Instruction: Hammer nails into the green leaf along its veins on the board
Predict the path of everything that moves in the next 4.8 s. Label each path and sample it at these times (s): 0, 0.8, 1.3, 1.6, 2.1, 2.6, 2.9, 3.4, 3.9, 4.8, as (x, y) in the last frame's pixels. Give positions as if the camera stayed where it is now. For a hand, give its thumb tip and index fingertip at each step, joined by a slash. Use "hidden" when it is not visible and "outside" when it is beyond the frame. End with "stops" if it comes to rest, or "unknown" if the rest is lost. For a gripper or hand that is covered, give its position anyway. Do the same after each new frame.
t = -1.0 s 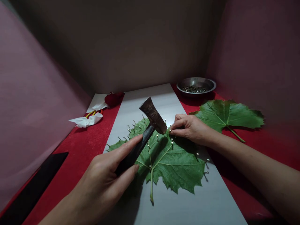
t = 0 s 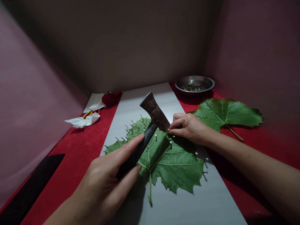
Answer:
hammer with dark handle: (147, 135) (150, 131) (155, 133) (156, 128) (161, 132) (158, 133) (153, 128) (155, 126) (159, 126) (154, 128)
left hand: (138, 164)/(145, 136) (140, 163)/(152, 136) (141, 164)/(155, 135) (142, 162)/(157, 132) (145, 161)/(161, 135) (145, 161)/(158, 136) (144, 158)/(154, 130) (147, 159)/(157, 128) (146, 163)/(161, 131) (141, 165)/(153, 129)
right hand: (169, 131)/(169, 134) (170, 131)/(168, 134) (171, 132)/(169, 134) (170, 132)/(169, 134) (172, 131)/(171, 135) (173, 132)/(169, 134) (176, 130)/(170, 134) (182, 116)/(178, 116) (182, 110)/(179, 112) (181, 109)/(178, 113)

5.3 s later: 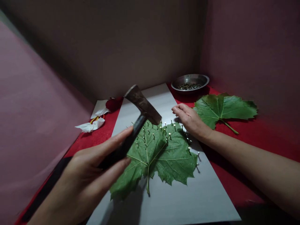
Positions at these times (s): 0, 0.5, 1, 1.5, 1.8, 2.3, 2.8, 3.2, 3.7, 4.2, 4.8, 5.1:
hammer with dark handle: (135, 131) (86, 144) (128, 146) (150, 135) (138, 131) (109, 137) (85, 149) (93, 149) (91, 152) (91, 152) (94, 150) (95, 150)
small steel nail: hidden hidden hidden hidden hidden hidden hidden hidden hidden (200, 102) (189, 110) (188, 111)
left hand: (126, 158)/(132, 130) (88, 144)/(89, 132) (120, 172)/(126, 142) (142, 160)/(150, 136) (134, 157)/(139, 130) (111, 151)/(108, 125) (90, 147)/(93, 139) (97, 149)/(97, 141) (98, 149)/(98, 144) (99, 149)/(101, 146) (100, 150)/(101, 142) (100, 151)/(101, 142)
right hand: (173, 108)/(172, 112) (178, 104)/(177, 106) (175, 108)/(175, 109) (176, 109)/(174, 110) (176, 108)/(174, 110) (178, 105)/(176, 107) (191, 84)/(186, 86) (188, 89)/(187, 89) (190, 69)/(193, 72) (204, 98)/(201, 91) (196, 103)/(195, 102) (189, 107)/(188, 105)

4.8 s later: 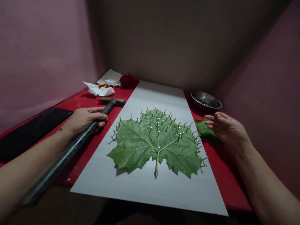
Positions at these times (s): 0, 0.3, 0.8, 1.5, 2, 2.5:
small steel nail: (205, 120) (207, 120) (203, 121) (198, 123) (201, 123) (200, 123)
left hand: (110, 117)/(109, 111) (109, 118)/(108, 110) (109, 118)/(109, 114) stops
right hand: (215, 117)/(215, 116) (211, 118)/(209, 115) (207, 119)/(204, 118) (202, 122)/(199, 120) (201, 122)/(202, 127) (202, 122)/(201, 122)

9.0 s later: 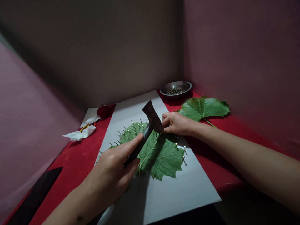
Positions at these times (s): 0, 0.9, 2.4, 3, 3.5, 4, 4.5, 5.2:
hammer with dark handle: (144, 137) (140, 137) (138, 130) (140, 134) (149, 135) (149, 134) (149, 135) (142, 131)
left hand: (134, 157)/(142, 135) (134, 158)/(139, 135) (134, 153)/(139, 129) (133, 157)/(138, 133) (141, 155)/(146, 133) (139, 156)/(146, 135) (145, 156)/(150, 134) (137, 155)/(140, 129)
right hand: (163, 130)/(163, 133) (164, 131)/(162, 132) (164, 131)/(162, 131) (166, 130)/(159, 130) (165, 132)/(160, 131) (167, 130)/(160, 130) (170, 128)/(159, 128) (171, 128)/(160, 124)

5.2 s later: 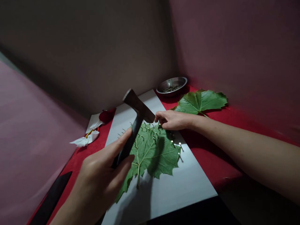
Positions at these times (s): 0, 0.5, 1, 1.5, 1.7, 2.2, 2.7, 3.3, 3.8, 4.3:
hammer with dark handle: (134, 133) (133, 132) (134, 138) (99, 143) (90, 148) (122, 146) (142, 136) (82, 146) (92, 157) (93, 161)
left hand: (130, 156)/(132, 131) (129, 156)/(130, 132) (130, 160)/(132, 137) (101, 152)/(99, 136) (95, 152)/(93, 139) (120, 167)/(123, 141) (139, 155)/(144, 132) (89, 147)/(86, 138) (95, 151)/(95, 144) (97, 150)/(96, 145)
right hand: (167, 127)/(157, 124) (167, 126)/(157, 123) (166, 126)/(157, 123) (166, 128)/(155, 126) (160, 131)/(157, 130) (160, 129)/(155, 125) (161, 113)/(159, 117) (163, 101)/(161, 103) (169, 92)/(170, 93) unknown

